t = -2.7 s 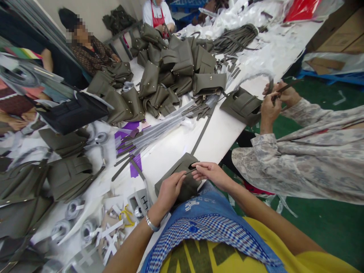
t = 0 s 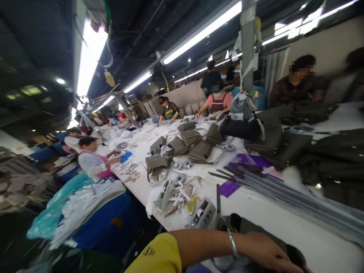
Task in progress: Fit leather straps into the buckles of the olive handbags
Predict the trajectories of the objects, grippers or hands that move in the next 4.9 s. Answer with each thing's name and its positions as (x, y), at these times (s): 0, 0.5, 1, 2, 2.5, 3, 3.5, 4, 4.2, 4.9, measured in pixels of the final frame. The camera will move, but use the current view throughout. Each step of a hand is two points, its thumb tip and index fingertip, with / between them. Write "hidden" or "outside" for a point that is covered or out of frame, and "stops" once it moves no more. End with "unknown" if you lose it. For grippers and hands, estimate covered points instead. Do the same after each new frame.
olive leather handbag: (264, 243) (274, 258) (275, 263) (275, 267) (266, 255) (269, 256) (272, 257) (269, 254) stops
olive strap with plastic sleeve: (219, 212) (220, 212) (220, 206) (220, 204) (219, 204) (216, 205) stops
left hand: outside (304, 271)/(290, 270) (301, 270)/(285, 263) outside outside outside outside outside/(284, 271) outside/(287, 272) outside/(281, 270)

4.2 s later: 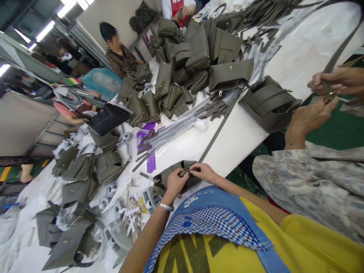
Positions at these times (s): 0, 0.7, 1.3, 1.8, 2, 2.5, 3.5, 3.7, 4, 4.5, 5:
olive leather handbag: (176, 176) (176, 176) (176, 178) (175, 177) (175, 178) (167, 183) (157, 197) (162, 192) (165, 192) stops
olive strap with plastic sleeve: (156, 184) (156, 184) (156, 184) (155, 183) (155, 185) (166, 195) (149, 193) (144, 192) (139, 194) (141, 183) (52, 229)
left hand: (187, 174)/(187, 172) (188, 173)/(186, 174) (189, 175)/(188, 174) (188, 176)/(187, 176) (188, 177)/(186, 176) (150, 181)/(156, 179) (133, 209)/(136, 199) (126, 203)/(132, 198) (130, 199)/(136, 193) (122, 194)/(126, 186) (29, 205)/(19, 182)
right hand: (191, 172)/(190, 172) (191, 173)/(191, 173) (192, 174)/(192, 174) (191, 174)/(191, 174) (190, 175)/(191, 174) (172, 184)/(170, 180) (171, 190)/(172, 185) (174, 192)/(175, 182) (155, 193)/(151, 179) (159, 188)/(172, 190) (2, 267)/(65, 232)

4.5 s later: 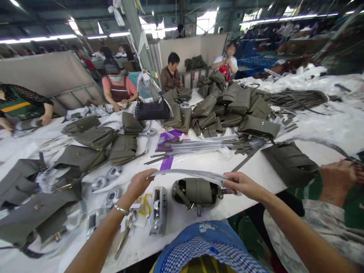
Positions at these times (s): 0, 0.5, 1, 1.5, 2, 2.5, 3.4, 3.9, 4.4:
olive strap with plastic sleeve: (188, 173) (202, 160) (202, 163) (223, 188) (236, 190) (214, 186) (208, 182) stops
left hand: (153, 176)/(159, 171) (180, 136)/(185, 118) (171, 145)/(173, 138) (201, 155)/(202, 141) (192, 211)/(199, 209) (184, 183)/(182, 175) (178, 180)/(181, 176) (186, 185)/(188, 181) (186, 182)/(186, 178)
right hand: (223, 181)/(227, 189) (214, 161)/(199, 169) (229, 188)/(221, 170) (226, 166)/(224, 172) (297, 171)/(287, 168) (217, 196)/(220, 209) (192, 187)/(191, 194) (187, 179)/(187, 187) (192, 175)/(189, 173)

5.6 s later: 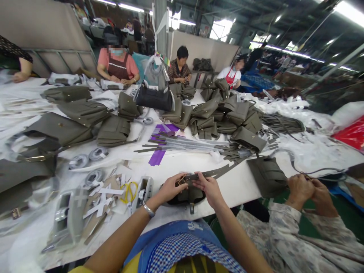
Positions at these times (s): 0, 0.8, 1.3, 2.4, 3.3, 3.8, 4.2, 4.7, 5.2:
left hand: (188, 185)/(189, 175) (185, 180)/(187, 170) (184, 182)/(186, 172) (184, 180)/(187, 170) (185, 187)/(187, 169) (179, 181)/(181, 173) (180, 182)/(182, 176) stops
right hand: (198, 173)/(195, 174) (201, 172)/(197, 171) (200, 173)/(197, 172) (191, 175)/(189, 179) (191, 171)/(189, 173) (218, 160)/(213, 162) (200, 167)/(200, 175) (201, 168)/(200, 172) (199, 167)/(198, 170)

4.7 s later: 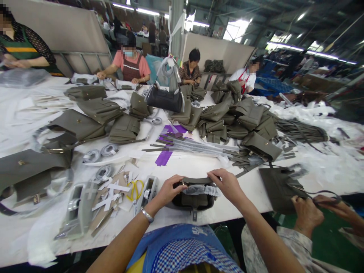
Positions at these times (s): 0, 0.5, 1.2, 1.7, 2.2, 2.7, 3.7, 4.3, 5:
olive strap with plastic sleeve: (199, 188) (199, 188) (193, 191) (190, 190) (189, 189) (190, 191) (190, 197) (191, 197) (197, 192)
left hand: (186, 186)/(188, 180) (187, 187)/(189, 180) (188, 189)/(189, 178) (184, 190)/(183, 182) (180, 191)/(180, 184) (184, 192)/(183, 184) (183, 194)/(181, 184) (180, 193)/(178, 187) (141, 199)/(140, 196)
right hand: (209, 174)/(208, 178) (208, 172)/(206, 175) (189, 187)/(188, 178) (190, 187)/(188, 182) (189, 188)/(188, 185) (187, 185)/(189, 187) (185, 191)/(183, 189) (186, 195)/(183, 187) (197, 185)/(189, 180)

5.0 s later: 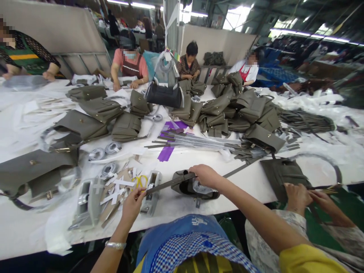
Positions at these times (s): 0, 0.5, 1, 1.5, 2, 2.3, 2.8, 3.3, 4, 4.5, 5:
olive leather handbag: (195, 187) (197, 186) (204, 188) (208, 189) (208, 190) (215, 191) (211, 188) (211, 186) (202, 186) (200, 197) (206, 196)
olive strap with plastic sleeve: (199, 184) (198, 174) (218, 161) (217, 172) (212, 182) (223, 180) (223, 180) (222, 180) (209, 174) (219, 162) (233, 160)
left hand: (145, 192)/(145, 190) (190, 177)/(190, 177) (199, 177)/(200, 181) (199, 187)/(198, 192) (188, 181)/(188, 185) (201, 189)/(199, 194) (206, 190)/(205, 181) (202, 187)/(204, 187) (182, 196)/(182, 191) (198, 192)/(197, 189) (206, 186)/(205, 186)
right hand: (198, 178)/(190, 174) (199, 175)/(195, 165) (216, 158)/(211, 161) (223, 171)/(215, 170) (222, 178)/(219, 178) (229, 180)/(219, 175) (216, 181)/(210, 178) (189, 200)/(189, 193) (186, 198)/(187, 191) (204, 194)/(198, 187) (210, 191)/(205, 189)

